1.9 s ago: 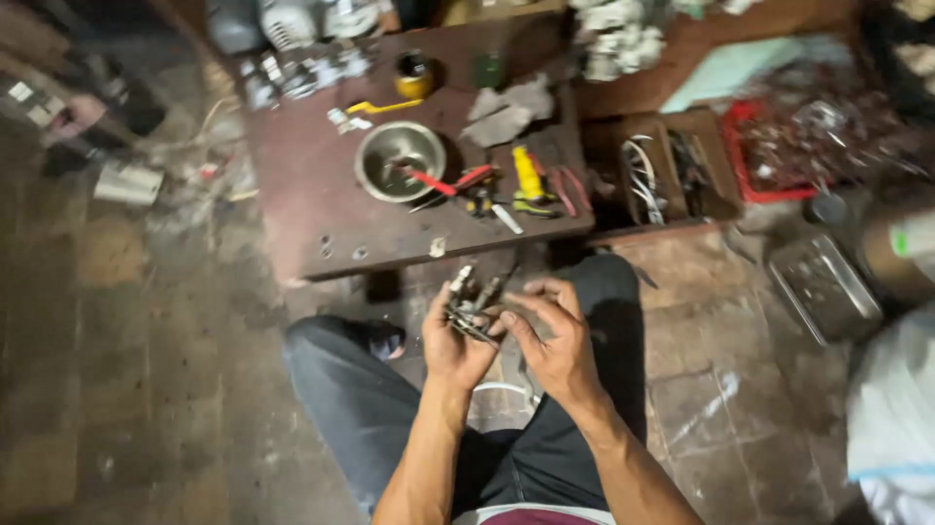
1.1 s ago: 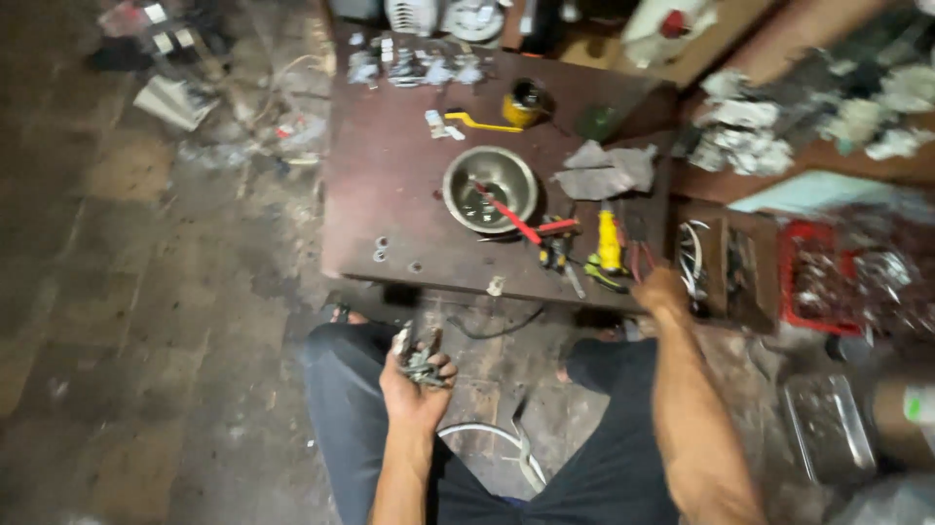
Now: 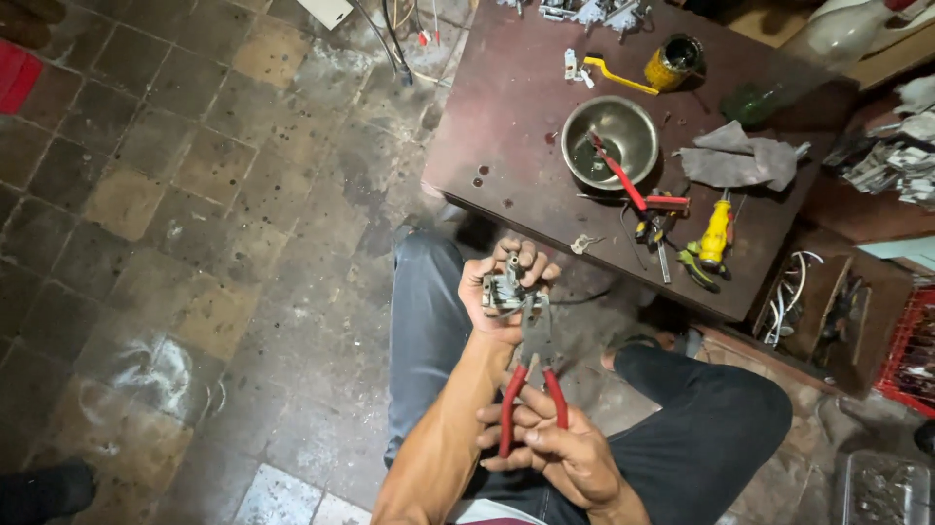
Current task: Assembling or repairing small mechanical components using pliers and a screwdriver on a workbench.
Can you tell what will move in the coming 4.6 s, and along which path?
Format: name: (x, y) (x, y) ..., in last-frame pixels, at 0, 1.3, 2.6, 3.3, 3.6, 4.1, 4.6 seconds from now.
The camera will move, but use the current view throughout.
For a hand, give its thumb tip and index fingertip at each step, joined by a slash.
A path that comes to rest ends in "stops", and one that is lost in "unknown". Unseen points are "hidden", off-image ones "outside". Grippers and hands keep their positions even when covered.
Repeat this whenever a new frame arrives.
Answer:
metal gas valve assembly with wire: (508, 292) (534, 310) (533, 312) (538, 317) (548, 323) (547, 342) (551, 356)
red-handled pliers: (535, 365) (535, 361) (534, 362) (544, 377) (558, 382) (554, 400) (556, 416)
left hand: (488, 262)/(510, 247) (512, 278)/(540, 268) (511, 279)/(538, 268) (530, 282)/(561, 282) (546, 284)/(577, 293) (560, 300)/(586, 330) (563, 312)/(597, 345)
right hand: (529, 438)/(497, 377) (521, 448)/(493, 377) (519, 424)/(493, 375) (535, 452)/(496, 405) (554, 449)/(514, 417) (539, 442)/(516, 446) (540, 459)/(502, 438)

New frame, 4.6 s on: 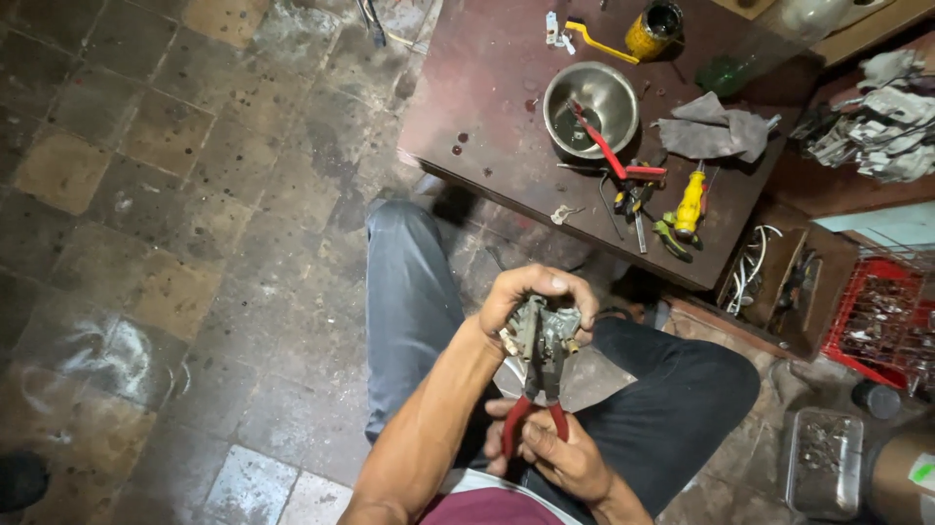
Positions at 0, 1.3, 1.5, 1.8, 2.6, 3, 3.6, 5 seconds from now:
metal gas valve assembly with wire: (541, 327) (555, 327) (557, 328) (557, 327) (555, 332) (559, 329) (560, 329) (561, 349)
red-handled pliers: (542, 386) (543, 398) (545, 399) (545, 396) (548, 398) (554, 387) (554, 390) (553, 404)
left hand: (554, 283)/(587, 315) (546, 287)/(578, 294) (547, 288)/(580, 292) (546, 287)/(576, 287) (545, 294)/(573, 296) (548, 291)/(577, 296) (550, 290)/(580, 293) (569, 305)/(599, 318)
right hand: (527, 429)/(488, 409) (516, 448)/(487, 393) (519, 449)/(487, 393) (519, 446)/(489, 391) (527, 449)/(488, 396) (542, 441)/(498, 388) (532, 444)/(499, 386) (509, 457)/(506, 446)

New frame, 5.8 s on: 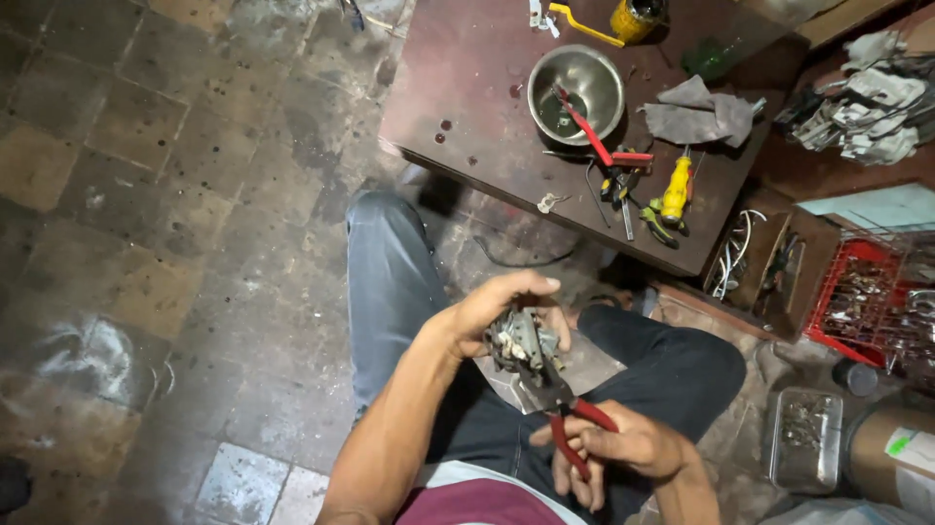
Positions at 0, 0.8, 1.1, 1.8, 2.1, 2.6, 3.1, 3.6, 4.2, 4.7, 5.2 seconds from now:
metal gas valve assembly with wire: (519, 338) (512, 241) (509, 238) (524, 240) (539, 258) (546, 263) (549, 262) (544, 261) (530, 259) (521, 270) (517, 276)
red-handled pliers: (555, 404) (727, 220) (717, 210) (722, 204) stops
left hand: (548, 283)/(560, 339) (497, 240)/(507, 225) (501, 242)/(506, 224) (498, 219)/(535, 230) (525, 227)/(543, 258) (536, 233)/(538, 266) (536, 226)/(542, 264) (529, 226)/(543, 257) (510, 244)/(536, 255) (493, 266)/(527, 253) (485, 273)/(520, 263)
right hand: (584, 440)/(536, 442) (709, 230)/(720, 234) (697, 226)/(725, 221) (681, 225)/(689, 213) (566, 260)/(565, 251) (567, 279)/(573, 275) (571, 277)/(575, 275) (571, 278)/(568, 262) (550, 266)/(556, 259) (526, 281)/(547, 271) (527, 289)/(539, 273)

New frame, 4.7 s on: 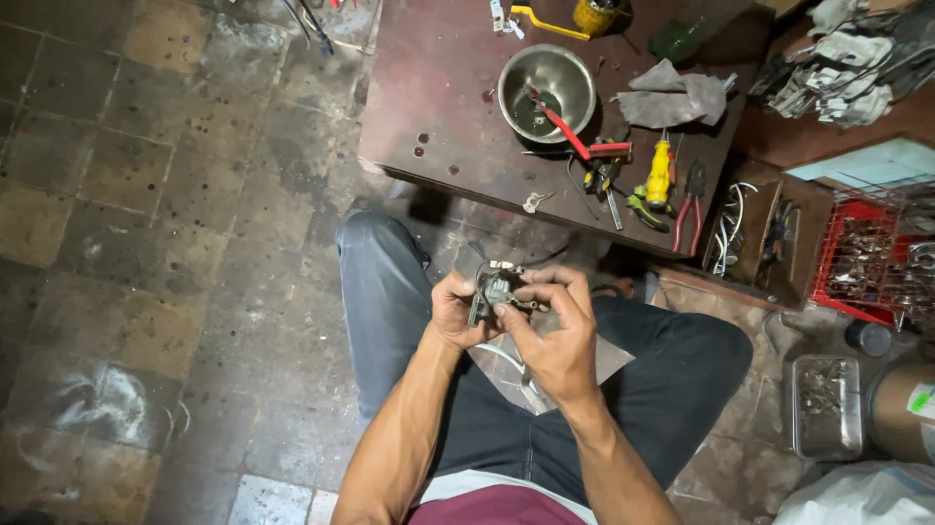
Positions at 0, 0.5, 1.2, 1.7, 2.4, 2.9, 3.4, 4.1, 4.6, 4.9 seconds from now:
metal gas valve assembly with wire: (495, 292) (494, 296) (502, 292) (505, 289) (510, 287) (506, 283) (499, 280) (457, 242) (440, 219) (458, 221)
left hand: (472, 288)/(505, 270) (468, 293)/(503, 279) (474, 291)/(509, 278) (479, 287)/(510, 273) (483, 283)/(506, 276) (481, 281)/(510, 269) (480, 276)/(511, 261) (439, 249)/(464, 225) (417, 228)/(451, 199) (424, 222)/(470, 205)
right hand: (496, 306)/(516, 294) (497, 314)/(507, 297) (516, 306)/(514, 292) (517, 306)/(517, 284) (510, 300)/(529, 283) (504, 306)/(520, 268) (519, 287)/(515, 276) (526, 32)/(518, 24) (521, 16)/(516, 5) (499, 226)/(506, 198)

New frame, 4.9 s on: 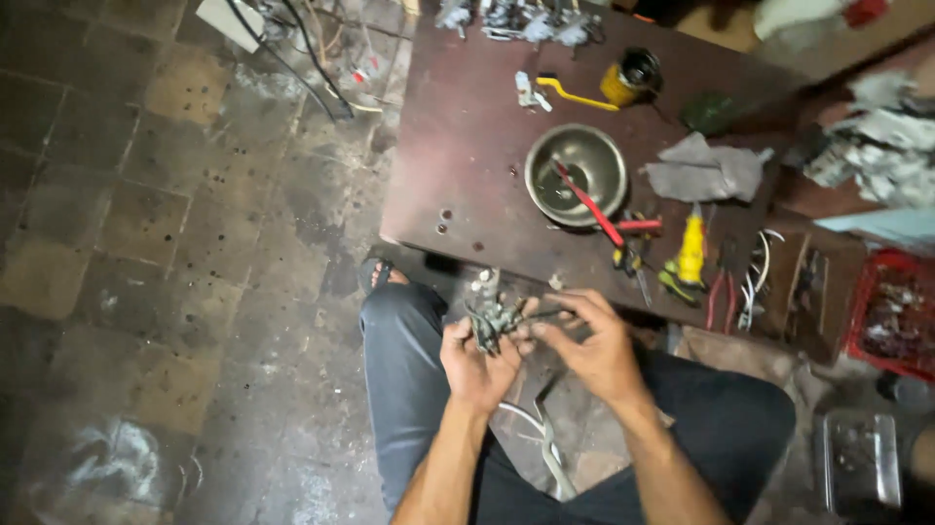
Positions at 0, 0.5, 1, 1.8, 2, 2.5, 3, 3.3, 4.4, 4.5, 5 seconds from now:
metal gas valve assembly with wire: (494, 319) (517, 332) (518, 334) (522, 362) (530, 369) (533, 378) (531, 390) (535, 396) (517, 413) (521, 428) (531, 401)
red-handled pliers: (725, 280) (725, 280) (733, 269) (564, 445) (571, 449) (576, 457) (564, 474) (569, 478) (553, 505) (562, 516) (587, 495)
left hand: (460, 321)/(506, 301) (490, 329)/(518, 317) (495, 334)/(514, 311) (484, 339)/(529, 324) (488, 346)/(534, 329) (509, 353)/(545, 339) (506, 363)/(541, 370) (511, 366)/(548, 373) (531, 377)/(543, 413) (540, 395)/(540, 429) (538, 356)/(555, 396)
right hand: (538, 328)/(545, 300) (699, 303)/(728, 290) (736, 290)/(736, 299) outside/(528, 447) outside/(530, 448) outside/(529, 449) outside/(496, 491) outside/(493, 496) outside outside outside/(564, 509)

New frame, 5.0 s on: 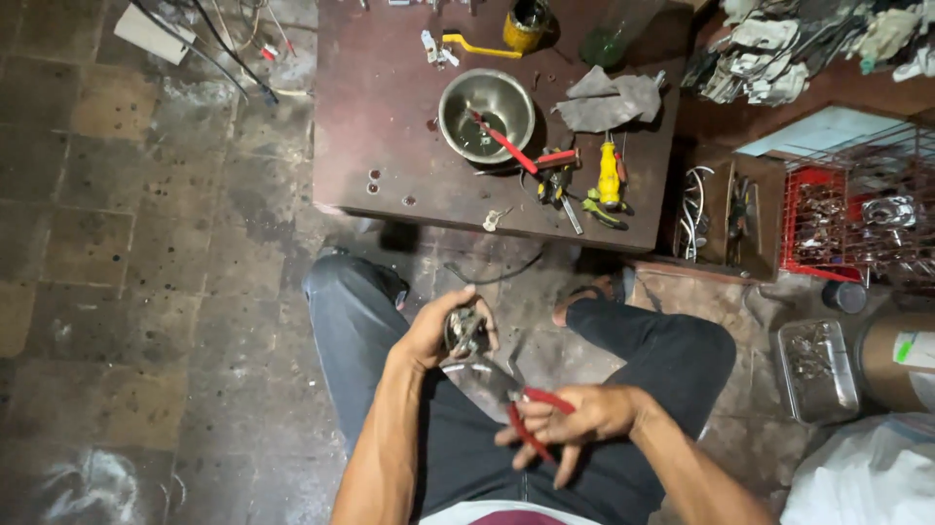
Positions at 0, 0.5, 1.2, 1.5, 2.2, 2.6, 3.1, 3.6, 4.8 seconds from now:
metal gas valve assembly with wire: (466, 331) (432, 269) (441, 249) (454, 258) (471, 272) (469, 276) stops
red-handled pliers: (511, 392) (638, 215) (650, 168) (638, 165) stops
left hand: (468, 288)/(488, 322) (400, 254)/(439, 249) (416, 249)/(441, 238) (431, 257)/(447, 245) (444, 259)/(463, 264) (445, 254)/(463, 267) (448, 255)/(466, 274) stops
right hand: (547, 436)/(510, 426) (637, 232)/(628, 232) (640, 198)/(662, 182) (621, 190)/(624, 189) (503, 269)/(501, 257) (505, 271)/(501, 273) (503, 284)/(491, 272) (501, 279)/(496, 280) (499, 294)/(494, 282)

